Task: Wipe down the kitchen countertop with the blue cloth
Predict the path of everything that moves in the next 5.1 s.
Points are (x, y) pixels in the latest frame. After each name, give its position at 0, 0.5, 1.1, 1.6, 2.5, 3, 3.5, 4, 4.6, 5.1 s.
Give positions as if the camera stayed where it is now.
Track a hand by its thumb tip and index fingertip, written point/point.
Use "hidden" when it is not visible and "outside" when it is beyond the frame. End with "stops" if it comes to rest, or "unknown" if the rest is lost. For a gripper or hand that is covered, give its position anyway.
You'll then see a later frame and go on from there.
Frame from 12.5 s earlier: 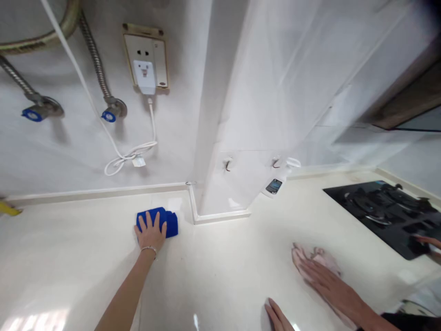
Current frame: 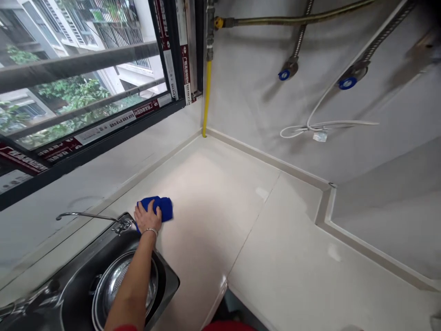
blue cloth: (156, 211) (147, 198) (248, 249) (252, 243) (218, 210) (225, 187) (246, 216) (249, 209) (300, 202) (307, 180)
left hand: (157, 207)/(152, 200) (154, 195)/(143, 192) (254, 255)/(249, 233) (253, 249)/(260, 235) (211, 203)/(205, 200) (224, 186)/(219, 182) (243, 219)/(247, 215) (256, 220)/(256, 207) (301, 213)/(310, 209) (322, 189)/(322, 183)

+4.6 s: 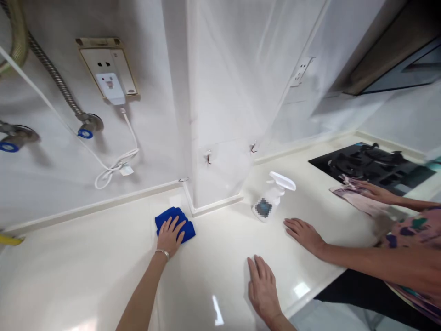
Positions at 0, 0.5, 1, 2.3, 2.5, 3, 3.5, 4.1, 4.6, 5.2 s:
blue cloth: (175, 225) (170, 199) (168, 198) (170, 199) (170, 197) (176, 223) (184, 259) (180, 264) (181, 264) (167, 230)
left hand: (182, 233)/(184, 222) (181, 198)/(179, 192) (179, 196)/(178, 190) (181, 196)/(180, 189) (181, 194)/(180, 188) (188, 222)/(187, 212) (196, 258)/(196, 243) (205, 256)/(203, 240) (202, 255)/(196, 237) (186, 223)/(183, 211)

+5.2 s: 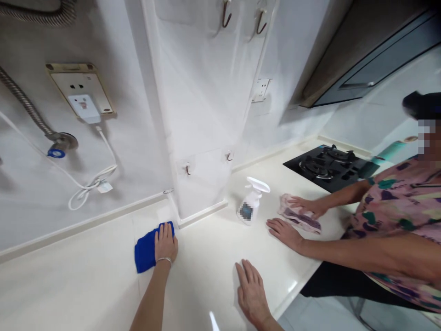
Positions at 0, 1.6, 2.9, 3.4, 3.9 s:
blue cloth: (153, 246) (123, 257) (108, 221) (136, 211) (148, 213)
left hand: (173, 236)/(170, 224) (144, 245)/(138, 232) (122, 214)/(117, 210) (151, 207)/(147, 200) (159, 214)/(162, 206)
right hand: (246, 286)/(238, 262) (239, 291)/(235, 272) unknown

